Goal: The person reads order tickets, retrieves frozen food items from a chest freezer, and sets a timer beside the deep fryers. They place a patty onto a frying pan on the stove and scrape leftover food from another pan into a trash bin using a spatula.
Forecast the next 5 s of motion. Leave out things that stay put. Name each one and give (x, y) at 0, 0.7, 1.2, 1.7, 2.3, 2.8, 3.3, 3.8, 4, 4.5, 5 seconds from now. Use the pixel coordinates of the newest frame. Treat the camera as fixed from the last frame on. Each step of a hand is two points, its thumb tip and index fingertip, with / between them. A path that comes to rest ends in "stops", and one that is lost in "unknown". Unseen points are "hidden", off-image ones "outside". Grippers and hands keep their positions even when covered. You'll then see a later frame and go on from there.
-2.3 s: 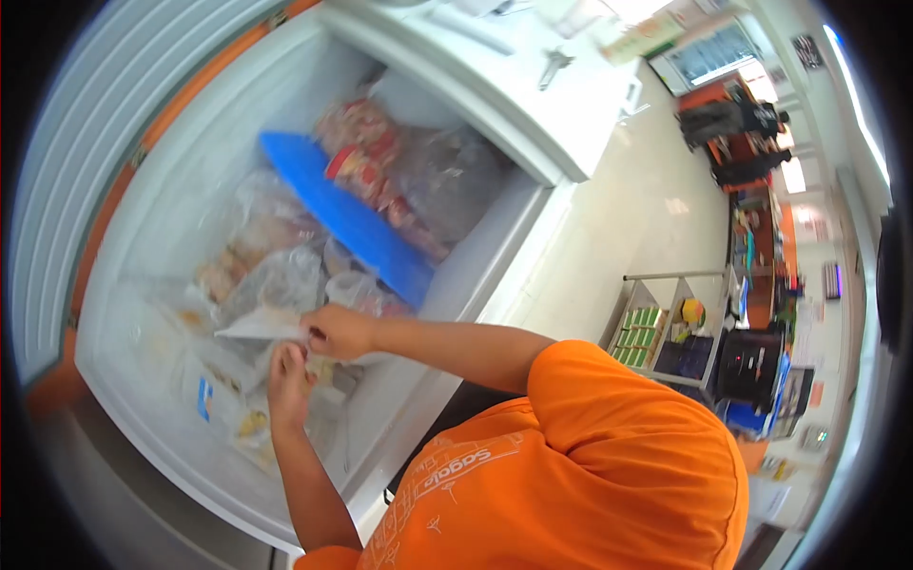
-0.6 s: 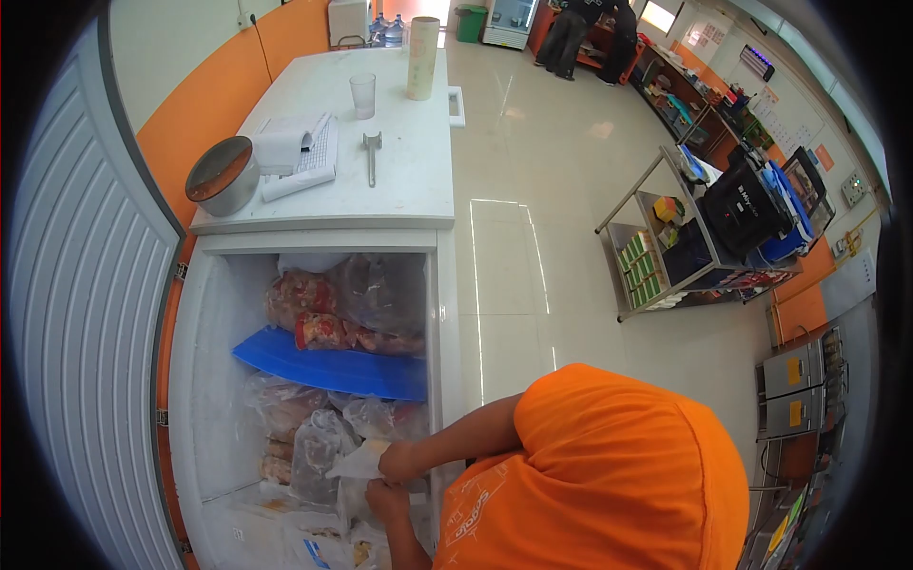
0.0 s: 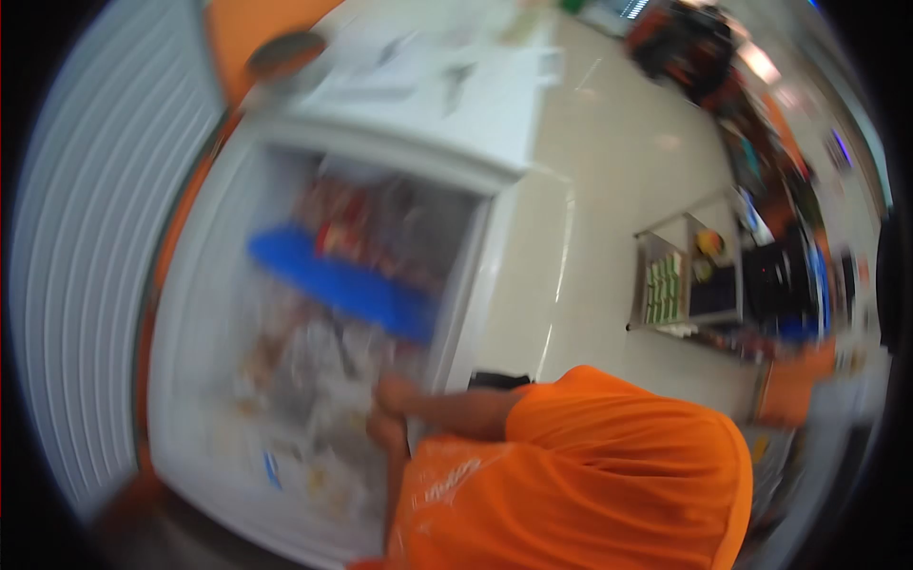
clear plastic bag of nuggets: (357, 399) (360, 403) (378, 403) (379, 426) (295, 380) (290, 401) (300, 397) (296, 395) (290, 395) (281, 367) (277, 370)
round brown patty: hidden hidden hidden hidden (324, 471) (335, 456) (332, 446) (328, 439) (330, 440) (323, 429) (320, 436)
left hand: (394, 403)/(392, 408) (394, 419)/(396, 427) (405, 425)/(409, 429) (393, 444)/(401, 453) (300, 436)/(301, 421) (303, 450)/(306, 421) (302, 441)/(298, 407) (298, 435)/(295, 404) (303, 435)/(299, 407) (287, 419)/(292, 398) (282, 424)/(284, 400)
right hand: (377, 395)/(383, 394) (393, 401)/(393, 394) (400, 397)/(401, 393) (399, 412)/(399, 408) (316, 357)/(311, 379) (306, 364)/(302, 362) (308, 374)/(307, 370) (306, 373)/(304, 372) (308, 373)/(298, 355) (309, 374)/(301, 345) (307, 381)/(298, 372)

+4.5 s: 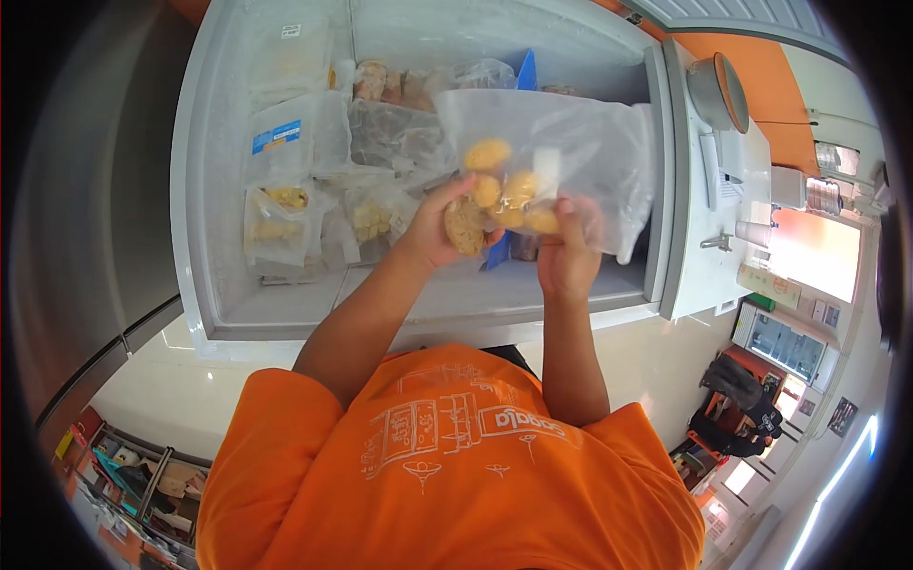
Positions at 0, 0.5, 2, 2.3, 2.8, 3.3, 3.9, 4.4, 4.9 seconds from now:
clear plastic bag of nuggets: (549, 164) (563, 168) (464, 178) (433, 230) hidden hidden hidden hidden hidden
round brown patty: (465, 225) (454, 222) (394, 267) (334, 337) outside outside outside outside outside
handful of yellow nuggets: hidden hidden (419, 246) (345, 307) outside outside outside outside outside
left hand: (462, 172)/(495, 175) (449, 164)/(494, 166) (390, 229)/(419, 215) (314, 305)/(329, 282) outside outside outside outside outside
right hand: (562, 208)/(573, 184) (569, 213)/(579, 201) (488, 208)/(479, 194) (483, 235)/(471, 239) (320, 457)/(315, 443) (298, 496)/(300, 499) outside outside outside

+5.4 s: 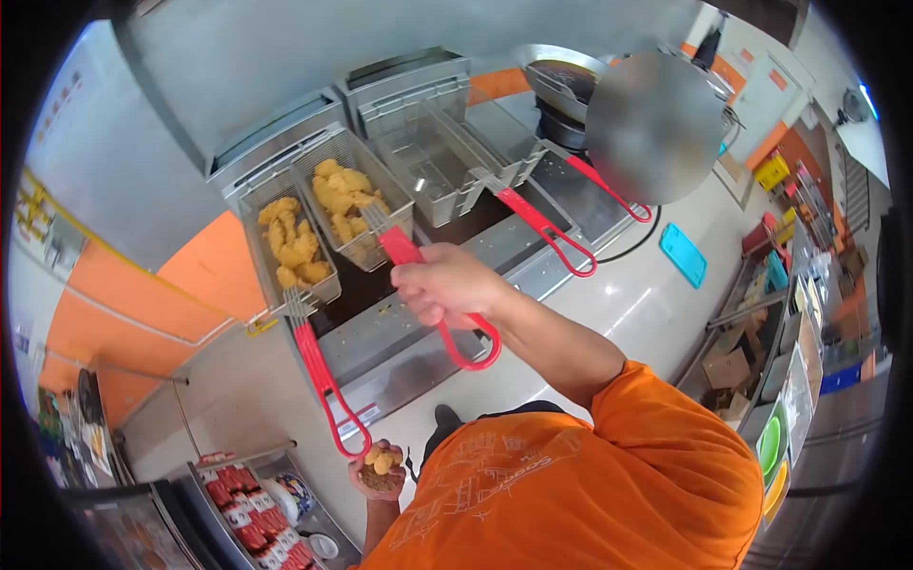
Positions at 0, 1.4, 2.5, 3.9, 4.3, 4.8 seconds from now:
round brown patty: (378, 476) (519, 470) (536, 498) (381, 504) (347, 521) (201, 351)
handful of yellow nuggets: (382, 459) (518, 453) (529, 479) (381, 486) (342, 503) (219, 314)
red-handled fryer basket of fried chicken: (351, 199) (712, 203) (588, 187) stops
red-handled wire fryer basket: (499, 142) (499, 142) (499, 142) (354, 110) (333, 193) (359, 244)
left hand: (358, 459)/(370, 445) (501, 456)/(505, 443) (514, 491)/(513, 474) (363, 490)/(365, 477) (326, 510)/(323, 495) (182, 299)/(210, 265)
right hand: (393, 277)/(406, 282) (811, 330)/(807, 334) (710, 228)/(699, 226) (542, 212)/(562, 214) (441, 317)/(455, 313) (418, 325)/(430, 322)

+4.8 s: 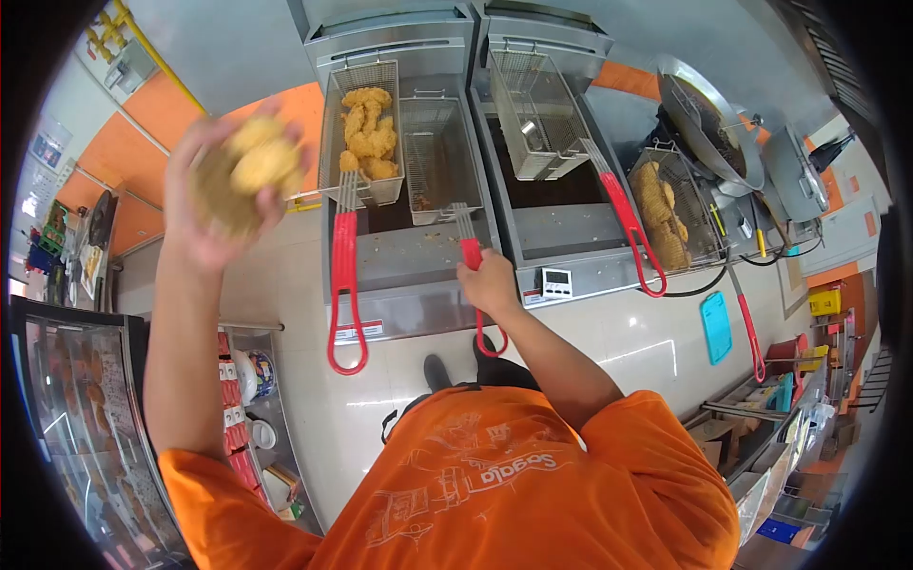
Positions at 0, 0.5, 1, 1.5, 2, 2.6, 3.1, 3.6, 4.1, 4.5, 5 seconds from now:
round brown patty: (225, 190) (460, 172) (485, 244) (466, 538) hidden hidden hidden hidden (402, 493) (437, 445) (486, 372)
handful of yellow nuggets: (264, 157) (471, 170) hidden hidden hidden hidden hidden hidden hidden hidden hidden
steel fryer cabinet door with yellow label: hidden hidden hidden (429, 363) (369, 414) (347, 402) (347, 411) (351, 413) (381, 402) (427, 379) hidden
left hand: (230, 125)/(279, 101) (459, 146)/(461, 153) (482, 210)/(474, 208) (452, 518)/(446, 509) (368, 474)/(348, 462) (329, 446)/(327, 439) (335, 447)/(336, 445) (335, 452)/(333, 446) (389, 480)/(371, 463) (451, 427)/(452, 414) (484, 353)/(489, 344)
right hand: (461, 264)/(474, 267) (462, 286)/(478, 264) (504, 340)/(499, 333) (498, 333)/(485, 324) (471, 384)/(474, 381) (423, 292)/(432, 291) (422, 287)/(433, 287) (421, 290)/(425, 291) (474, 387)/(475, 389) (570, 302)/(582, 289) (563, 286)/(574, 277)

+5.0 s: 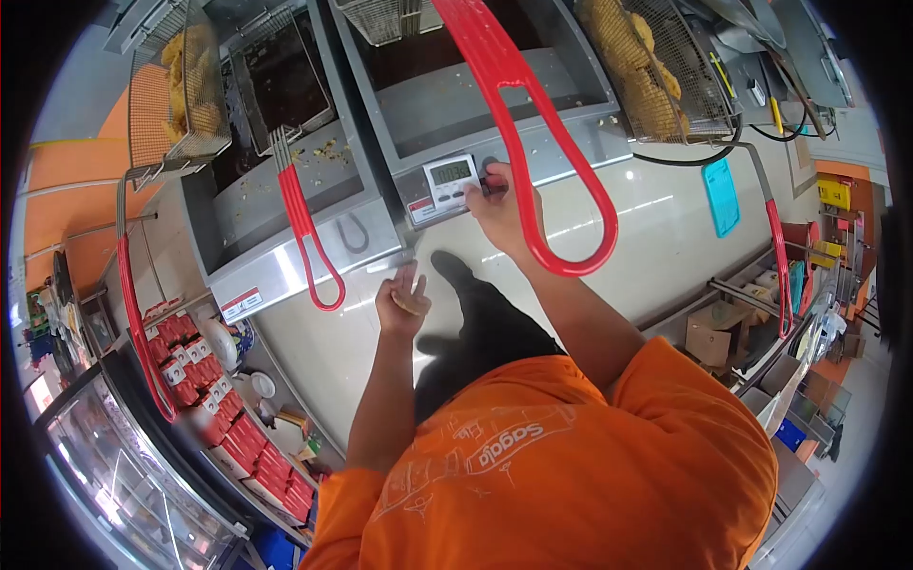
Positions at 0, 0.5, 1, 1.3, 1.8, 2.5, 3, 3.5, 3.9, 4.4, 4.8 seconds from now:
round brown patty: (408, 304) (451, 258) (436, 366) (428, 392) (422, 426) (426, 434) (423, 430) (422, 431) (419, 428) (416, 430) (422, 361)
white digital timer: (452, 181) (456, 180) (487, 236) (488, 264) (486, 288) (492, 292) (483, 281) (485, 276) (477, 274) (477, 271) (452, 226)
left hand: (399, 283)/(409, 265) (441, 208)/(425, 184) (446, 313)/(443, 236) (439, 343)/(441, 261) (437, 379)/(433, 296) (436, 389)/(438, 314) (434, 386)/(432, 304) (433, 380)/(431, 304) (431, 384)/(424, 299) (428, 383)/(425, 301) (427, 311)/(416, 240)
right hand: (469, 187)/(490, 168) (471, 192)/(484, 177) (489, 268)/(501, 214) (497, 317)/(503, 246) (470, 343)/(500, 270) (461, 362)/(501, 286) (469, 349)/(496, 279) (464, 331)/(490, 277) (455, 334)/(485, 278) (455, 336)/(481, 277) (465, 269)/(456, 226)

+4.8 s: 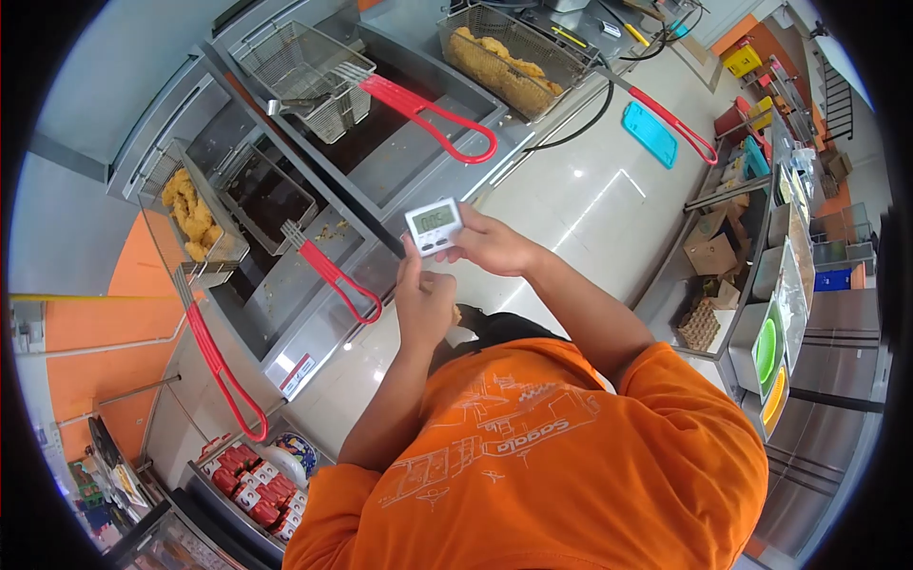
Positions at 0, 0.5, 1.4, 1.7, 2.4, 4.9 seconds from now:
round brown patty: (455, 315) (479, 364) (505, 415) hidden hidden (714, 46)
red-handled fryer basket of fried chicken: (512, 64) (512, 64) (508, 25) outside outside hidden
left hand: (441, 275)/(414, 232) (434, 239)/(415, 229) (487, 398)/(482, 396) (487, 385)/(482, 383) (482, 257)/(480, 257) (709, 39)/(712, 45)
right hand: (451, 232)/(434, 215) (460, 208)/(462, 179) (648, 94)/(638, 94) (547, 18)/(538, 21) (523, 34)/(520, 58) (723, 103)/(721, 105)

